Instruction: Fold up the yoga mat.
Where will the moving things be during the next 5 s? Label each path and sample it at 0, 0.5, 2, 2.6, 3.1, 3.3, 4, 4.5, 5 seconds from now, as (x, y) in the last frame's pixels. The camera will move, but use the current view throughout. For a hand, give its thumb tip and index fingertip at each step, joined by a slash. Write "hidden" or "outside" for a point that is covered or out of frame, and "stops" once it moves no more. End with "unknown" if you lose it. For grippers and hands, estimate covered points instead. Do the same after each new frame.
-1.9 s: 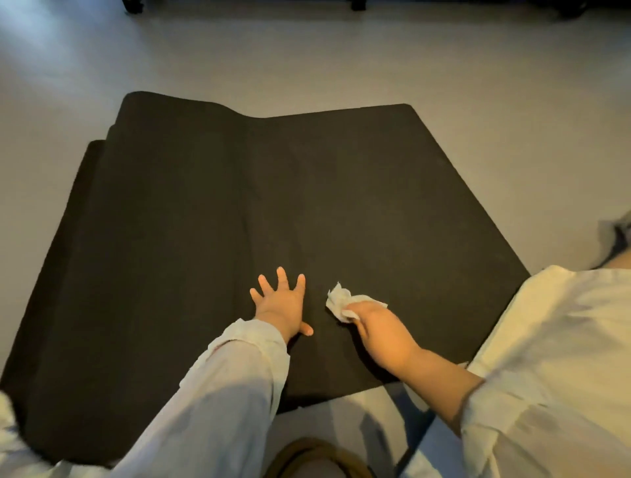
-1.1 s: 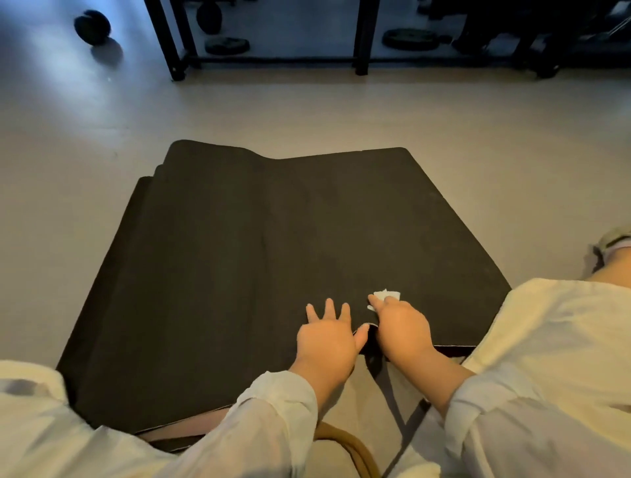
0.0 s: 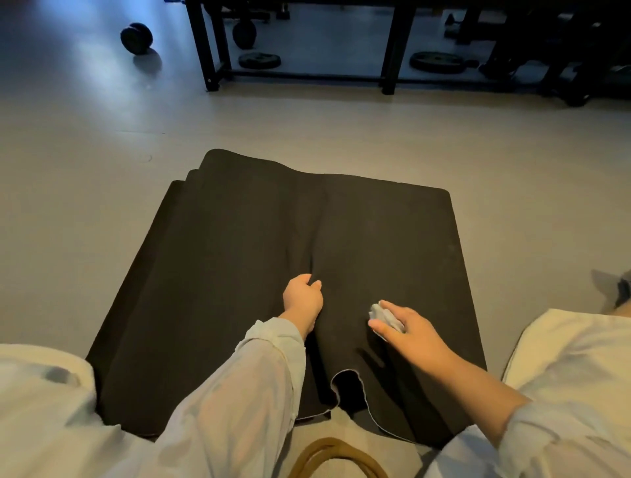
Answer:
black yoga mat: (301, 271) (255, 265) (245, 286) stops
crumpled white wipe: (385, 318) (278, 275) (177, 275) (147, 379) (216, 247) (205, 287) (213, 316) (239, 238) (221, 324)
left hand: (314, 281)/(306, 274) (184, 270)/(188, 259) (152, 333)/(143, 306) (160, 342)/(164, 300) (162, 345)/(167, 302) (163, 344)/(168, 304) (175, 366)/(175, 310) stops
right hand: (368, 324)/(376, 299) (256, 292)/(266, 258) (179, 280)/(171, 268) (152, 396)/(147, 398) (217, 253)/(210, 239) (206, 298)/(196, 283) (226, 325)/(217, 330) (222, 257)/(229, 229) (226, 342)/(214, 335)

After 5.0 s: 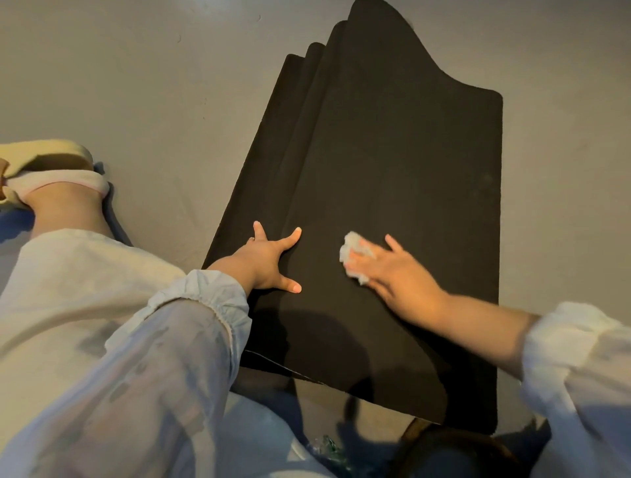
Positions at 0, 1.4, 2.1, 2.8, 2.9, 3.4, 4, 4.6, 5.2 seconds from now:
crumpled white wipe: (355, 256) (351, 333) (432, 315) (418, 189) (418, 165) (402, 149) (400, 282) (436, 196) (398, 277)
left hand: (299, 287)/(297, 225) (298, 283)/(297, 229) (424, 316)/(437, 313) (402, 179)/(407, 171) (413, 164)/(409, 153) (404, 169)/(411, 146) (395, 299)/(410, 300) (444, 198)/(436, 186) (388, 282)/(397, 271)
right hand: (361, 280)/(344, 266) (365, 357)/(347, 334) (443, 306)/(454, 269) (481, 282)/(483, 257) (474, 284)/(476, 266) (472, 284)/(474, 267) (472, 282)/(479, 253) (484, 281)/(479, 253) (474, 280)/(480, 253)

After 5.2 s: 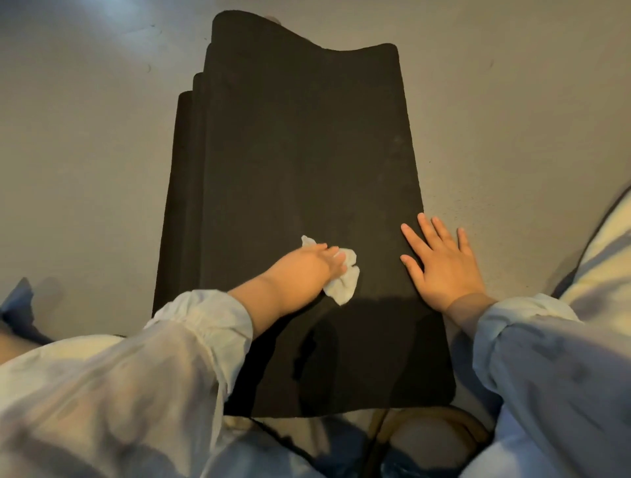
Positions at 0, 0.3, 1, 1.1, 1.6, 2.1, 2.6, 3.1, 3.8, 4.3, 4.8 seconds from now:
crumpled white wipe: (337, 273) (364, 324) (323, 213) (313, 211) (291, 259) (323, 283) (358, 189) (364, 406) (380, 189) (362, 290) (401, 194)
left hand: (326, 282)/(338, 265) (350, 321)/(366, 314) (306, 309)/(267, 242) (307, 309)/(268, 242) (263, 259)/(269, 242) (306, 321)/(269, 244) stops
right hand: (404, 252)/(405, 222) (402, 247)/(402, 221) (347, 179)/(334, 160) (318, 176)/(313, 159) (302, 273)/(278, 255) (328, 298)/(322, 296) (357, 203)/(349, 184) (390, 422)/(362, 417) (375, 210)/(371, 197) (372, 308)/(356, 305) (397, 213)/(392, 195)

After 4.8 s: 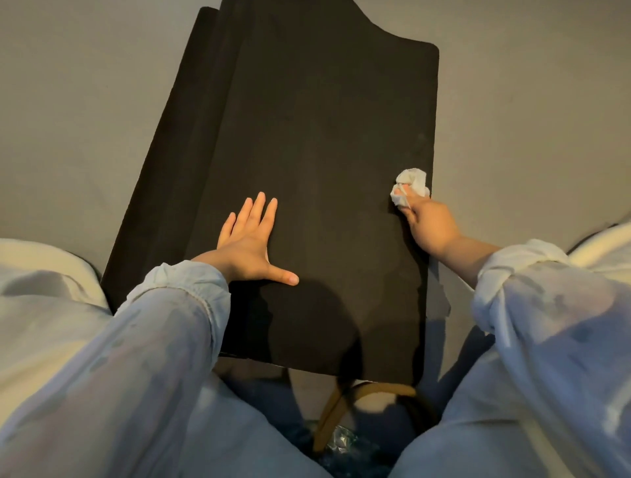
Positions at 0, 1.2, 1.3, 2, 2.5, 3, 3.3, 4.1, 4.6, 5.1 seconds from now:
crumpled white wipe: (409, 187) (394, 285) (384, 321) (402, 197) (324, 326) (410, 281) (394, 343) (322, 314) (344, 380) (359, 396)
left hand: (298, 282)/(274, 196) (298, 281)/(273, 195) (299, 280)/(273, 195) (299, 282)/(274, 196) (298, 280)/(272, 195) (298, 280)/(273, 195) (299, 278)/(271, 195) (250, 324)/(251, 276) (252, 341)/(247, 286) (244, 358)/(256, 295)
right hand: (401, 205)/(400, 187) (401, 314)/(381, 288) (393, 354)/(372, 334) (384, 208)/(382, 194) (330, 362)/(311, 341) (406, 312)/(392, 282) (387, 386)/(377, 377) (319, 378)/(293, 345) (358, 449)/(326, 436) (300, 389)/(280, 322)

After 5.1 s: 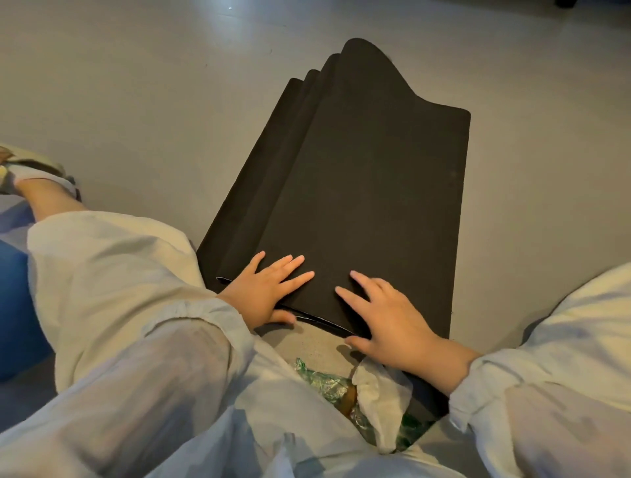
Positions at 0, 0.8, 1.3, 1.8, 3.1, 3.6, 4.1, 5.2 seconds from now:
black yoga mat: (350, 197) (360, 185) (396, 172) (393, 175) (436, 158) (432, 163) (409, 150) (416, 152)
left hand: (298, 312)/(313, 266) (247, 280)/(303, 250) (366, 262)/(402, 238) (329, 278)/(354, 249) (350, 160)/(374, 116) (309, 158)/(332, 140) (336, 254)/(346, 247) (310, 176)/(286, 154)
right hand: (342, 336)/(332, 281) (351, 287)/(328, 255) (444, 209)/(443, 203) (391, 174)/(382, 169) (458, 208)/(483, 151) (433, 202)/(417, 158) (470, 159)/(455, 156) (434, 195)/(428, 153)

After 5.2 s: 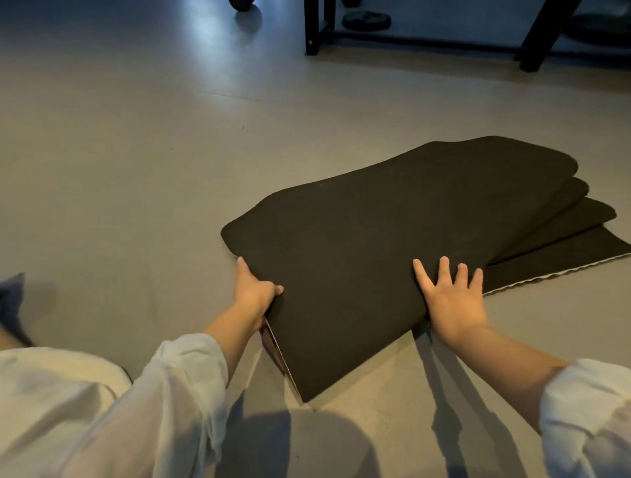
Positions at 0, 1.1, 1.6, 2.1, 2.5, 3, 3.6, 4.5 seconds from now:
black yoga mat: (404, 241) (417, 254) (450, 281) (445, 276) (453, 279) (432, 281) (418, 332) (396, 310)
crumpled white wipe: outside outside outside outside outside outside outside (315, 278)
left hand: (282, 287)/(253, 258) (313, 348)/(300, 359) (333, 302)/(305, 275) (343, 275)/(319, 271) (394, 291)/(370, 293) (354, 309)/(338, 301) (258, 438)/(248, 403) (270, 412)/(242, 337)
right hand: (433, 304)/(420, 255) (442, 376)/(393, 344) (512, 361)/(483, 336) (448, 328)/(481, 295) (448, 327)/(482, 296) (449, 342)/(471, 303) outside (313, 276)/(303, 274)

